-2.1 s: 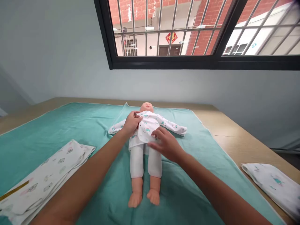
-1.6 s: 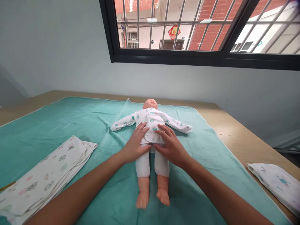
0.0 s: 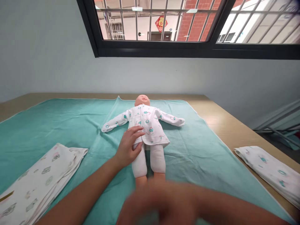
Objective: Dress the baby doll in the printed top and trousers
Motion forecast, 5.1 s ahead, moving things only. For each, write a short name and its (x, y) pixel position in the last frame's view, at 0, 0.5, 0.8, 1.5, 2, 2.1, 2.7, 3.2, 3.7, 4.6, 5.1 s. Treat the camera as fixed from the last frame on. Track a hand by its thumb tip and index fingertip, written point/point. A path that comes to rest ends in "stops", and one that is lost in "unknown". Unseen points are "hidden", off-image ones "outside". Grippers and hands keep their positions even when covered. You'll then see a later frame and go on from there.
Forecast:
white printed baby top: (149, 124) (149, 124) (150, 124) (147, 120) (160, 120) stops
white printed baby trousers: (271, 170) (271, 170) (271, 170) (271, 170) (271, 170) (271, 170) (271, 170) (275, 174) (294, 178) (255, 142) (183, 137)
left hand: (140, 141)/(146, 134) (141, 140)/(147, 131) (142, 134)/(147, 122) (121, 124)/(121, 124) (116, 126)/(120, 119) (123, 126)/(126, 119) (128, 135)/(129, 130) (129, 139)/(127, 141) (138, 131)/(139, 126) (209, 153)/(204, 141) (144, 98)/(141, 98)

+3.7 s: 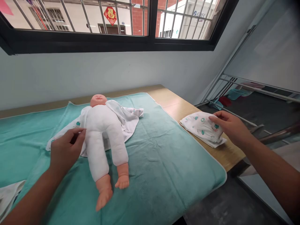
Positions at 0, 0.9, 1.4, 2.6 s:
white printed baby trousers: (203, 128) (150, 110) (105, 121) hidden
left hand: (87, 134)/(89, 128) (153, 131)/(149, 123) (72, 97)/(72, 98) unknown
right hand: (208, 117)/(211, 119) (163, 91)/(158, 92) (119, 81)/(122, 83) (170, 122)/(157, 111)

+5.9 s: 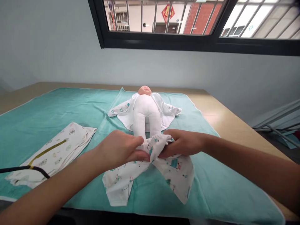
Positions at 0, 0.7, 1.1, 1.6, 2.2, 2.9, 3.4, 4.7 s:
white printed baby trousers: (151, 161) (145, 141) (146, 133) (145, 131) (142, 130) (145, 130) (164, 165) (150, 153)
left hand: (149, 154)/(137, 153) (159, 99)/(161, 101) (161, 108)/(162, 116) (156, 102)/(162, 108) (155, 124)/(158, 119) (157, 120)/(163, 119) (159, 179)/(173, 165) (107, 157)/(109, 155)
right hand: (160, 158)/(160, 162) (163, 118)/(154, 124) (161, 109)/(154, 112) (165, 119)/(149, 119) (160, 108)/(152, 111) (161, 120)/(150, 119) (179, 181)/(174, 184) (185, 151)/(182, 146)

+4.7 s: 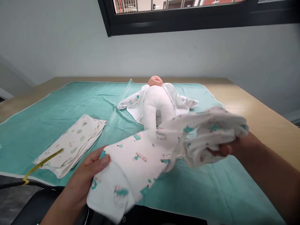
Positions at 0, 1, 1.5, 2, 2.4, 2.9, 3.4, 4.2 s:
white printed baby trousers: (164, 150) (167, 187) (176, 172) (162, 144) (159, 128) (159, 124) (166, 122) (159, 122)
left hand: (117, 152)/(119, 150) (157, 222)/(157, 207) (157, 181)/(145, 178) (129, 133)/(150, 169) (144, 110)/(149, 115) (166, 96)/(160, 101) (165, 120)/(164, 119) (160, 108)/(159, 108)
right hand: (211, 152)/(205, 145) outside/(216, 207) unknown

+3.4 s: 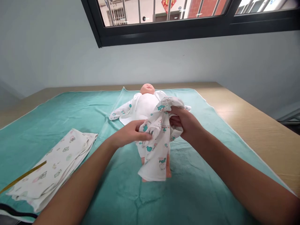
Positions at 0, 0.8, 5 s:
white printed baby trousers: (157, 134) (149, 135) (153, 133)
left hand: (155, 135)/(155, 131) (149, 121)/(149, 120) (139, 131)/(154, 123)
right hand: (164, 110)/(167, 113) (149, 136)/(149, 130) (158, 130)/(157, 137)

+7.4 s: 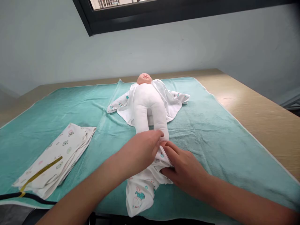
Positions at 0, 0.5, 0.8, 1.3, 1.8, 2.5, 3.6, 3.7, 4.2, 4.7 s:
white printed baby trousers: (149, 178) (146, 187) (148, 192) (156, 169) (154, 162) (155, 161) (152, 161) (152, 161) (155, 161) (160, 157)
left hand: (164, 141)/(168, 142) (179, 181)/(174, 134) (170, 167)/(172, 133) (171, 158)/(171, 131) (173, 156)/(174, 129) (175, 141)/(171, 143) (165, 131)/(170, 131) (163, 128)/(170, 131) (160, 135)/(165, 123) (161, 130)/(165, 122)
right hand: (167, 166)/(160, 157) (169, 161)/(157, 142) (175, 162)/(157, 141) (171, 159)/(163, 145) (172, 147)/(166, 135) (173, 137)/(166, 133) (166, 145)/(165, 124) (166, 145)/(165, 123) (169, 138)/(165, 124) (171, 134)/(169, 122)

